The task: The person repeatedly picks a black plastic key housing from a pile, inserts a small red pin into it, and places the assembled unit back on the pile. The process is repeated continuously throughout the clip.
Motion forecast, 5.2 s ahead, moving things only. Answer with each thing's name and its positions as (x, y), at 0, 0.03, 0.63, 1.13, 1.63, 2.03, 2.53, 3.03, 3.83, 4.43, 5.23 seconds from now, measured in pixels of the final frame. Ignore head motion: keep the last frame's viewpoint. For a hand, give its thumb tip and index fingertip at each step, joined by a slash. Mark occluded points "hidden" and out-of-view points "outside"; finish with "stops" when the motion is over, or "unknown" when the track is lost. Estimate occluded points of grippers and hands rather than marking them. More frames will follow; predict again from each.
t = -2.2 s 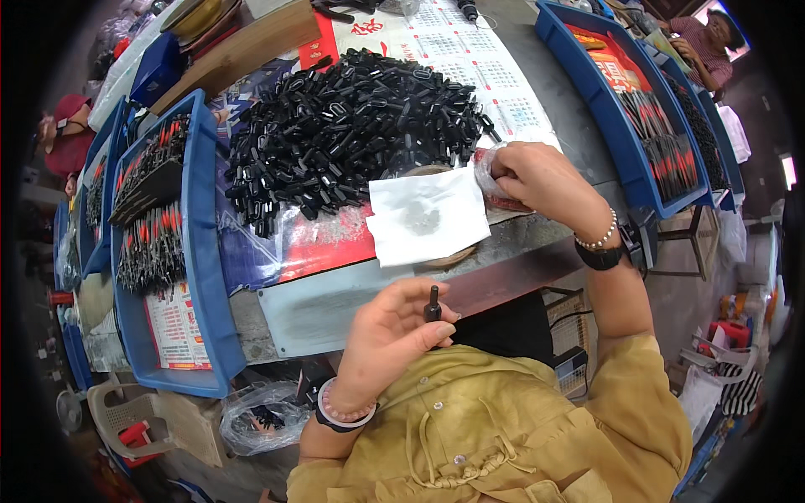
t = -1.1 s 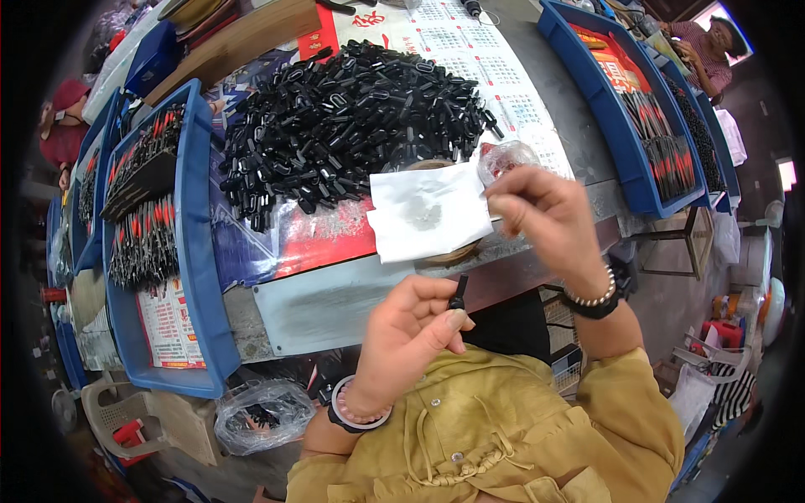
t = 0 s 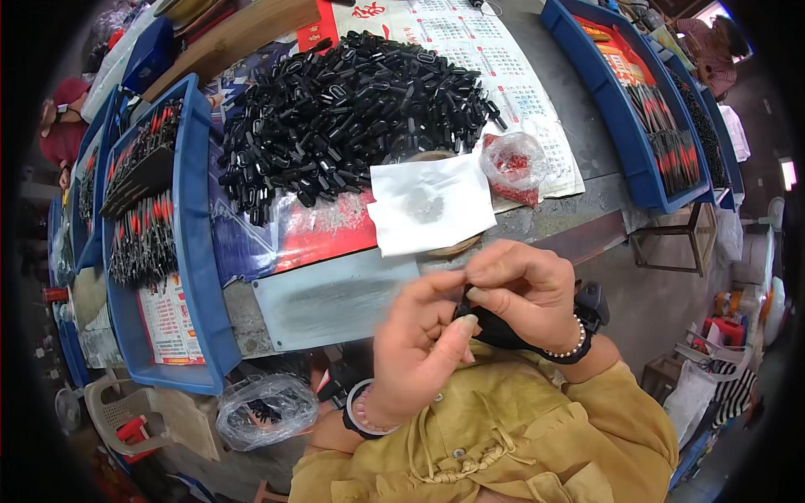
black plastic housing: (463, 306) (462, 306) (461, 297) (444, 287) (439, 284) (442, 286) hidden hidden hidden hidden hidden
black plastic housing: hidden hidden hidden hidden hidden hidden hidden hidden (423, 264) (440, 262) (475, 253)
small red ring: hidden hidden (469, 279) (445, 270) (440, 273) (442, 283) hidden hidden hidden hidden hidden
left hand: (465, 322)/(453, 284) (466, 323)/(455, 282) (466, 314)/(450, 280) (453, 308)/(425, 265) (443, 301)/(409, 266) (450, 305)/(421, 265) (319, 270)/(330, 240) (264, 215)/(251, 207) (401, 258)/(432, 244) (440, 272)/(447, 240) (470, 267)/(474, 246)
right hand: (477, 293)/(476, 283) (477, 293)/(479, 283) (470, 289)/(481, 275) (466, 279)/(460, 267) (459, 280)/(456, 266) (463, 267)/(456, 243) (446, 279)/(433, 270) (479, 293)/(473, 287) (505, 163)/(508, 161) (517, 168)/(517, 162) (525, 145)/(523, 144)

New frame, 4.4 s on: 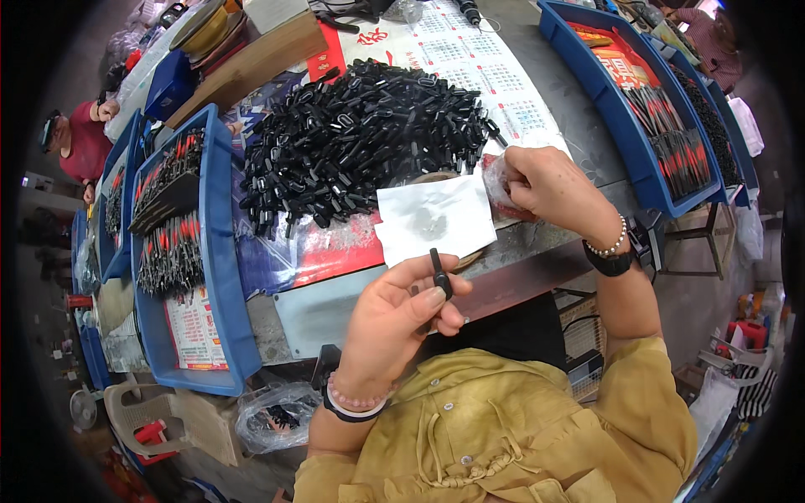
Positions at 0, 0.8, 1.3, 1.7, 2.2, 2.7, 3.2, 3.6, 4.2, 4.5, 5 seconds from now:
black plastic housing: (440, 277) (473, 267) (481, 274) (483, 287) (486, 299) (469, 285) (445, 271) (443, 284) (444, 293) (446, 294) hidden
small red ring: hidden hidden hidden hidden hidden (474, 266) (447, 259) (440, 273) (444, 285) (447, 291) hidden
left hand: (439, 286)/(448, 256) (467, 281)/(472, 261) (478, 288)/(474, 275) (484, 305)/(477, 292) (486, 311)/(476, 283) (472, 304)/(458, 269) (446, 288)/(431, 263) (447, 300)/(420, 267) (447, 315)/(419, 283) (448, 312)/(422, 286) (380, 277)/(396, 255)
right hand: (518, 184)/(519, 178) (523, 161)/(522, 159) (491, 239)/(481, 244) (494, 270)/(492, 262) (494, 282)/(490, 269) (477, 280)/(484, 269) (465, 270)/(464, 260) (471, 268)/(463, 254) (464, 290)/(461, 283) (458, 293)/(455, 282) (432, 282)/(420, 263)

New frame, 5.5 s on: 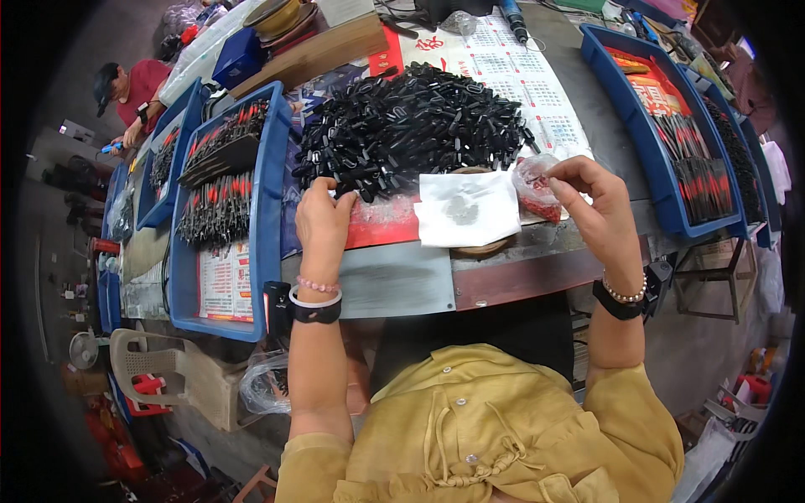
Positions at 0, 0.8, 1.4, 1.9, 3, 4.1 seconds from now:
black plastic housing: hidden (476, 247) (463, 264) (455, 231) (496, 244) (488, 242)
left hand: (348, 195)/(333, 187) (440, 243)/(458, 233) (468, 274)/(464, 255) (448, 240)/(455, 234) (492, 253)/(493, 252) (490, 261)/(478, 237)
right hand: (558, 184)/(554, 180) (500, 245)/(489, 238) (537, 189)/(537, 188) (543, 185)/(543, 185) (513, 225)/(503, 221) (501, 247)/(506, 234)

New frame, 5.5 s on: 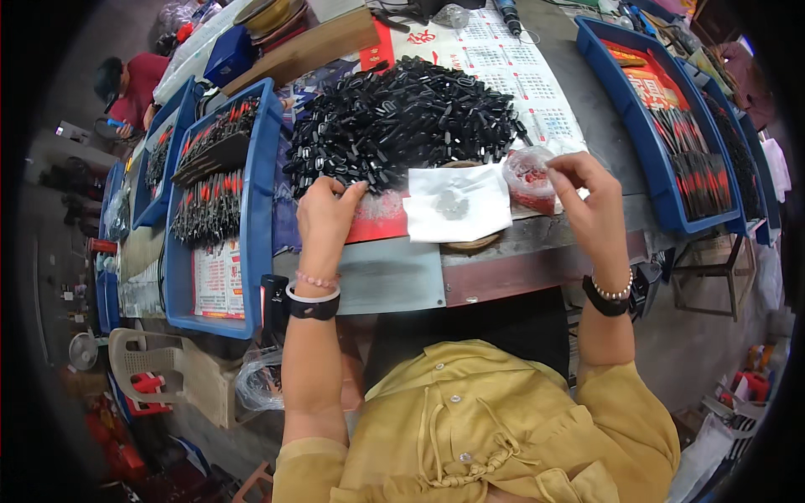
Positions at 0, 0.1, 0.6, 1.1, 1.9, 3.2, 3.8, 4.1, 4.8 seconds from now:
black plastic housing: hidden hidden (411, 226) (481, 243) (479, 253) (478, 250) (471, 250) (466, 246) (459, 243)
small red ring: hidden hidden hidden hidden hidden (487, 234) (480, 234) (473, 231) (464, 229)
left hand: (358, 187)/(339, 196) (361, 190)/(341, 197) (419, 232)/(409, 226) (480, 256)/(486, 237) (484, 268)/(474, 255) (480, 269)/(468, 234) (476, 269)/(464, 236) (469, 266)/(457, 230) (462, 262)/(451, 230)
right hand: (554, 177)/(552, 170) (563, 168)/(560, 160) (533, 175)/(536, 173) (545, 171)/(542, 164) (492, 228)/(486, 228) (487, 255)/(494, 228) (482, 254)/(488, 233) (476, 253)/(480, 230) (472, 246)/(473, 228)

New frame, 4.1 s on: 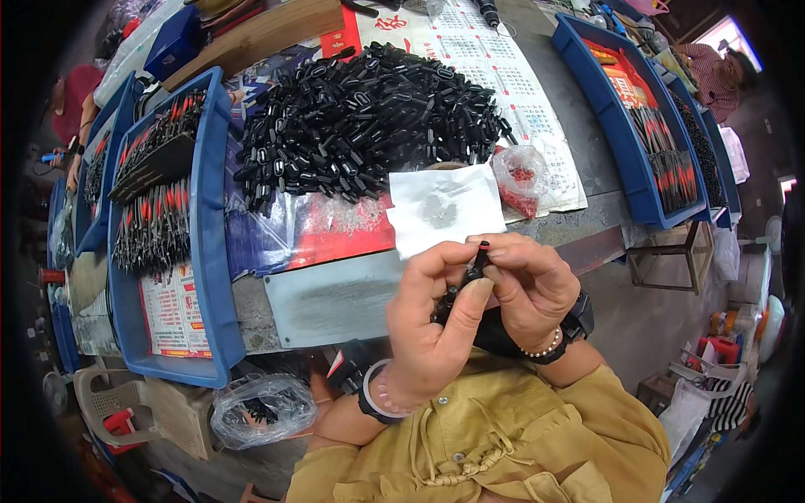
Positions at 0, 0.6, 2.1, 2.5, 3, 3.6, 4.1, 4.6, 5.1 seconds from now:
black plastic housing: (477, 265) (469, 262) (465, 293) hidden hidden hidden hidden hidden hidden
black plastic housing: hidden hidden hidden hidden hidden hidden (461, 285) (465, 312) (448, 305)
left hand: (484, 288)/(466, 248) (475, 284)/(458, 248) (469, 302)/(440, 259) (410, 285)/(427, 255) (367, 205)/(370, 196) (351, 222)/(343, 216) (459, 303)/(459, 288) (479, 324)/(469, 302) (439, 314)/(453, 298)
right hand: (484, 271)/(494, 247) (481, 263)/(486, 245) (478, 263)/(470, 261) (481, 261)/(466, 260) (500, 270)/(491, 267) (490, 279)/(481, 267) (481, 300)/(463, 263) (484, 320)/(477, 293) (526, 178)/(524, 173)

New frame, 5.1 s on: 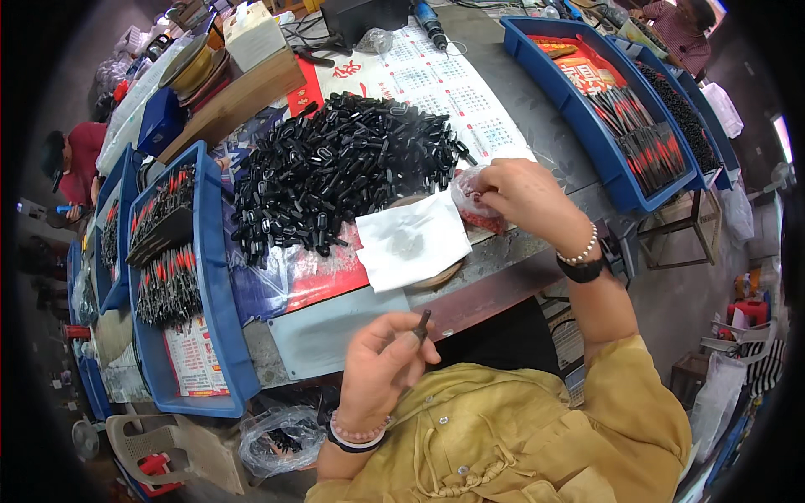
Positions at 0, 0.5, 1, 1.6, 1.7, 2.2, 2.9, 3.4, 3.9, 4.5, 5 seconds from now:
black plastic housing: (420, 328) (437, 328) (441, 320) (448, 318) (449, 316) (442, 331) (438, 335) (430, 330) (432, 327) (428, 330) hidden
left hand: (412, 337)/(425, 321) (428, 338)/(440, 320) (433, 327)/(446, 317) (441, 331)/(450, 314) (444, 329)/(449, 310) (442, 339)/(441, 328) (446, 350)/(428, 314) (437, 347)/(417, 319) (437, 342)/(420, 316) (430, 344)/(415, 321) (363, 335)/(392, 307)
right hand: (491, 195)/(489, 189) (488, 189)/(491, 183) (491, 186)/(489, 180) (476, 227)/(474, 230) (458, 270)/(452, 273) (454, 316)/(449, 303) (443, 327)/(444, 316) (441, 326)/(437, 312) (449, 317)/(444, 305) (444, 334)/(439, 318) (411, 323)/(401, 316)

